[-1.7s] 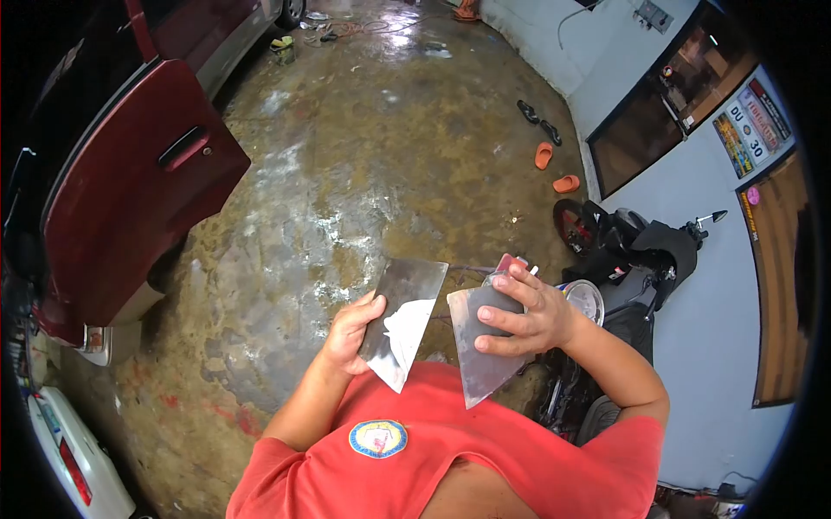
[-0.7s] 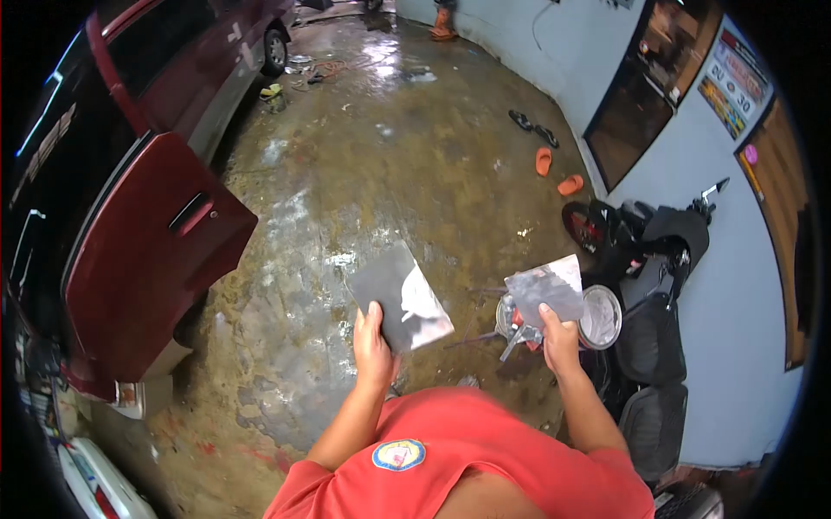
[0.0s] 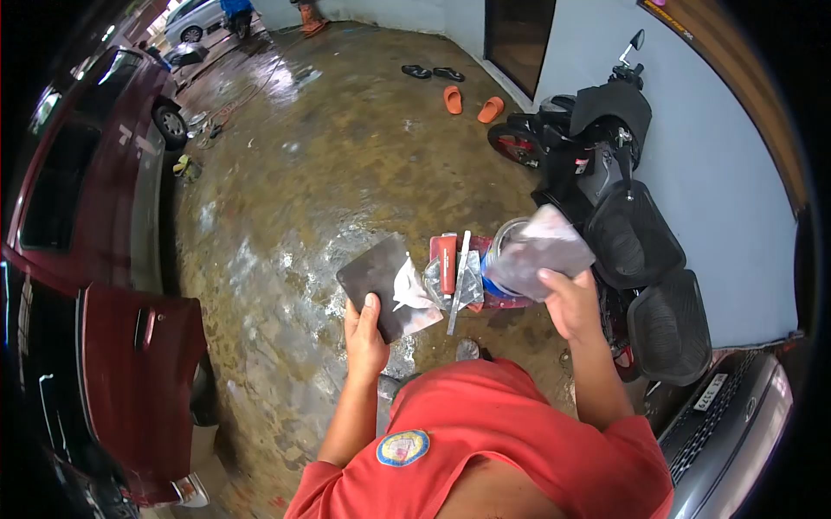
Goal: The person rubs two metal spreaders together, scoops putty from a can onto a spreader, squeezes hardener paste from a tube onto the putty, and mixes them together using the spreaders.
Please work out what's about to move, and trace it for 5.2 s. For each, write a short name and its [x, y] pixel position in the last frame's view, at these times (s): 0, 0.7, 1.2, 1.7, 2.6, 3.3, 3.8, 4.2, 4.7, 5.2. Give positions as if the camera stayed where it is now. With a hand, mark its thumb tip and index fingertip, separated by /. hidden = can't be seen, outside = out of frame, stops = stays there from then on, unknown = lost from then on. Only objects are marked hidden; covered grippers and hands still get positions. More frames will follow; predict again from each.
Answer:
dark metal spreader with putty: [388, 288] [336, 318] [256, 337] [282, 367] [264, 359] [272, 384] [234, 358] [252, 354] [243, 351] [243, 342]
light metal spreader: [540, 253] [377, 333] [340, 384] [310, 388] [316, 347] [334, 389] [318, 378] [322, 393] [324, 387] [317, 400]
left hand: [367, 295]/[365, 275] [328, 330]/[333, 319] [253, 352]/[258, 340] [273, 374]/[278, 362] [248, 367]/[256, 356] [260, 388]/[263, 376] [220, 362]/[226, 345] [238, 355]/[244, 339] [227, 351]/[234, 337] [226, 346]/[234, 333]
right hand: [538, 276]/[538, 243] [397, 347]/[370, 351] [363, 392]/[336, 391] [331, 397]/[292, 393] [322, 370]/[313, 335] [347, 392]/[308, 382] [326, 386]/[313, 365] [327, 396]/[317, 382] [328, 388]/[319, 376] [323, 401]/[316, 394]

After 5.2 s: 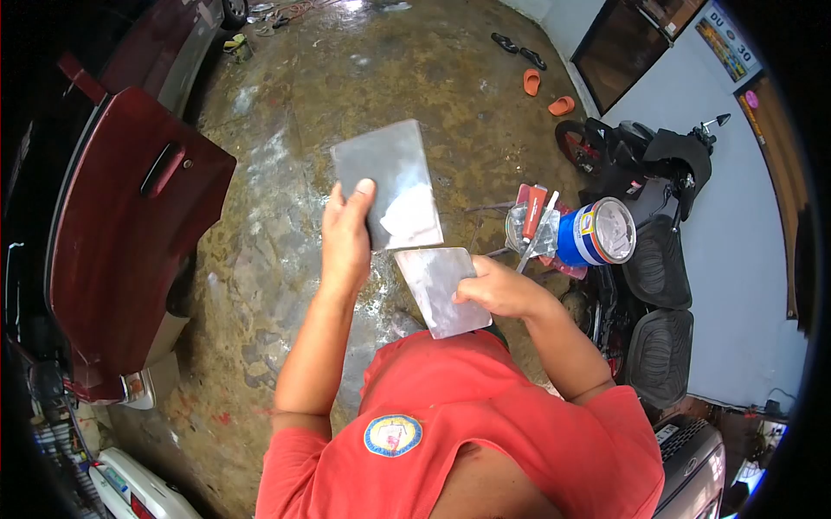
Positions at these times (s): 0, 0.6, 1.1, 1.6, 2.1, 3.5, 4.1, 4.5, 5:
dark metal spreader with putty: [388, 186] [373, 249] [363, 250] [375, 262] [388, 269] [442, 249] [443, 247] [438, 247] [433, 249]
light metal spreader: [443, 289] [457, 216] [454, 210] [459, 215] [481, 181] [409, 209] [409, 210] [401, 207] [396, 209]
red hardener tube: [534, 213] [534, 213] [534, 213] [534, 213] [534, 213] [538, 206] [552, 174] [540, 181] [552, 180]
left hand: [365, 181]/[369, 172] [357, 239]/[365, 226] [346, 241]/[353, 228] [361, 249]/[368, 240] [362, 262]/[375, 248] [428, 250]/[425, 243] [431, 248]/[429, 240] [425, 248]/[423, 238] [419, 252]/[417, 242]
right hand: [456, 291]/[438, 283] [474, 239]/[453, 214] [474, 234]/[453, 211] [472, 239]/[450, 215] [493, 186]/[483, 171] [525, 217]/[547, 201] [551, 181]/[544, 176] [552, 184]/[533, 184] [559, 181]/[542, 177]

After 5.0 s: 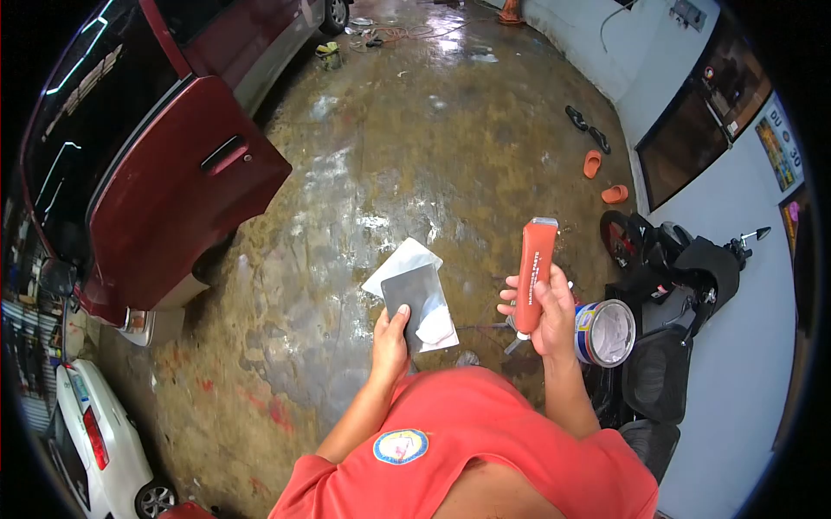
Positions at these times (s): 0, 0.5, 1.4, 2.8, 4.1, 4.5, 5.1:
dark metal spreader with putty: [419, 308] [420, 310] [436, 318] [445, 330] [413, 321] [381, 319] [381, 256]
light metal spreader: [399, 263] [403, 266] [421, 266] [432, 273] [414, 270] [381, 269] [391, 207]
red hardener tube: [534, 276] [519, 305] [515, 329] [477, 328] [558, 303] [544, 299] [538, 292]
left hand: [405, 306]/[409, 297] [404, 308]/[411, 299] [423, 315]/[432, 306] [432, 328]/[443, 317] [395, 315]/[400, 306] [363, 313]/[367, 303] [365, 246]/[377, 243]
right hand: [541, 278]/[528, 271] [533, 290]/[520, 281] [518, 290]/[502, 302] [479, 330]/[479, 334] [564, 282]/[566, 283] [555, 282]/[554, 285] [435, 216]/[410, 218]

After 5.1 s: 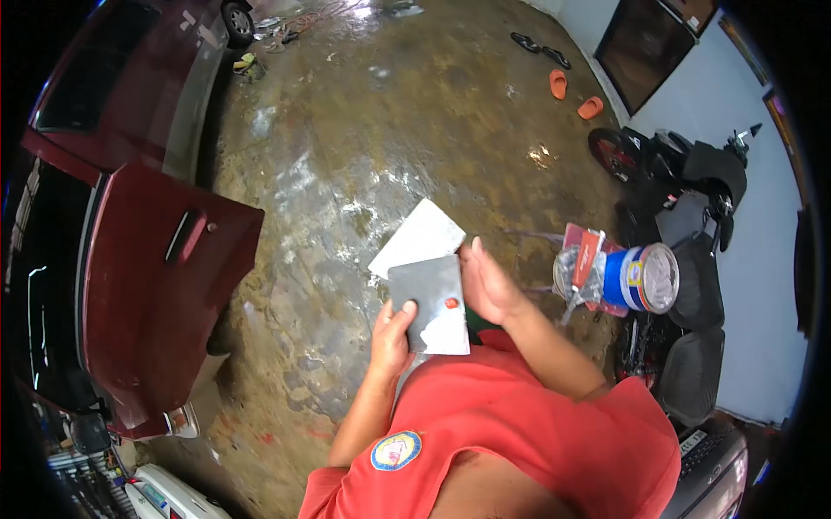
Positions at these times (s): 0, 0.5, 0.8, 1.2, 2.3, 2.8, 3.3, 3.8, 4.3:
dark metal spreader with putty: [430, 304] [357, 89] [359, 23] [383, 12] outside outside outside outside outside
light metal spreader: [418, 239] [403, 53] [388, 29] [403, 26] outside outside outside outside outside
left hand: [410, 301]/[416, 286] [341, 89]/[348, 89] [354, 23]/[357, 26] [377, 9]/[378, 15] outside outside outside outside outside
right hand: [477, 235]/[441, 241] [422, 61]/[400, 53] [400, 36]/[382, 35] [411, 32]/[396, 31] outside outside outside outside outside

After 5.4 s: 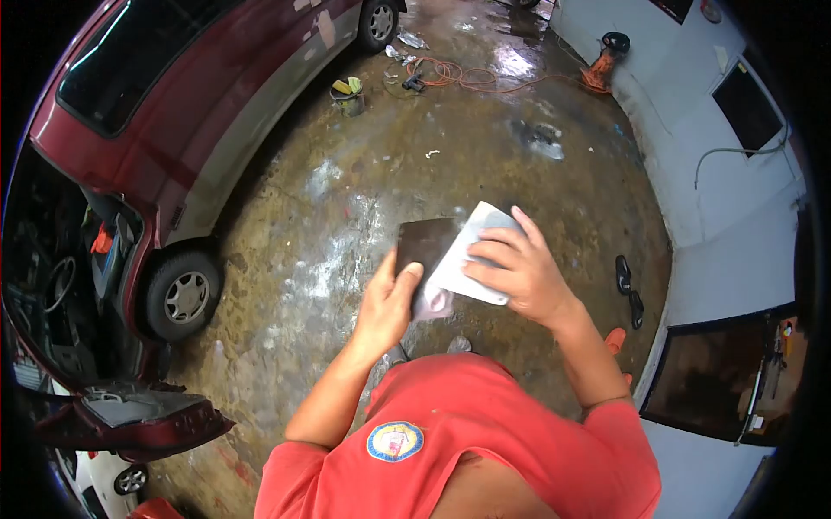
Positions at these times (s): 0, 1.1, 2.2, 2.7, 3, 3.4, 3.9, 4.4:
dark metal spreader with putty: [423, 259] [400, 253] [415, 264] [414, 259] [412, 237] [396, 222] [416, 269] [405, 259]
light metal spreader: [475, 253] [463, 261] [485, 248] [471, 252] [446, 277] [442, 304] [477, 257] [473, 259]
left hand: [408, 260]/[408, 241] [389, 253]/[390, 237] [398, 261]/[398, 246] [406, 261]/[409, 243] [404, 249]/[399, 227] [386, 235]/[383, 220] [397, 263]/[398, 251] [399, 259]/[404, 246]
right hand: [488, 286]/[466, 276] [479, 289]/[453, 282] [496, 265]/[471, 249] [483, 277]/[463, 267] [455, 303]/[437, 294] [462, 322]/[443, 312] [494, 272]/[467, 255] [484, 281]/[462, 273]

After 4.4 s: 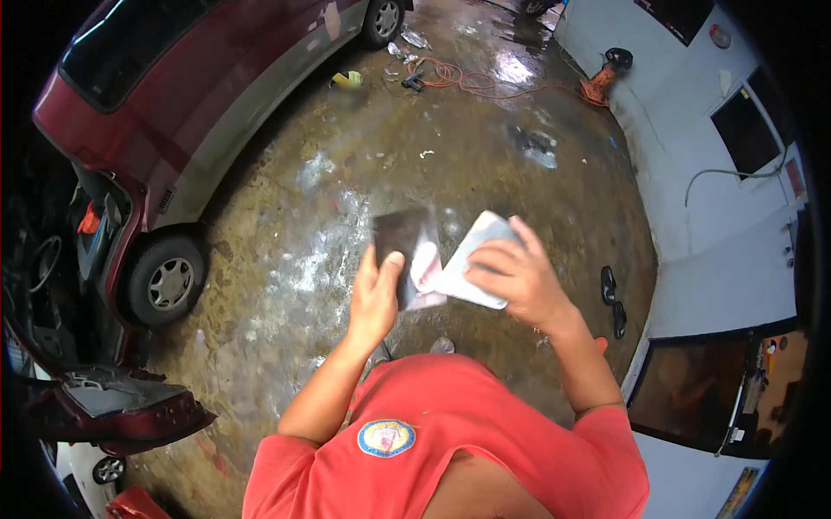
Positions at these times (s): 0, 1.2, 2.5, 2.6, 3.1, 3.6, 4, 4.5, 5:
dark metal spreader with putty: [409, 257] [396, 256] [403, 260] [394, 257] [414, 242] [402, 249] [401, 258] [420, 247] [370, 218]
light metal spreader: [478, 261] [469, 267] [475, 255] [459, 271] [448, 268] [453, 301] [462, 273] [457, 250] [432, 278]
left hand: [403, 257]/[407, 244] [387, 255]/[388, 239] [387, 260]/[387, 244] [384, 258]/[385, 241] [406, 257]/[401, 229] [389, 249]/[390, 236] [391, 259]/[391, 241] [412, 254]/[414, 235] [360, 220]/[362, 207]
right hand: [487, 283]/[467, 274] [480, 288]/[456, 281] [483, 282]/[461, 270] [480, 290]/[459, 280] [463, 294]/[443, 285] [458, 324]/[439, 308] [482, 292]/[458, 282] [469, 276]/[451, 267] [431, 309]/[413, 291]

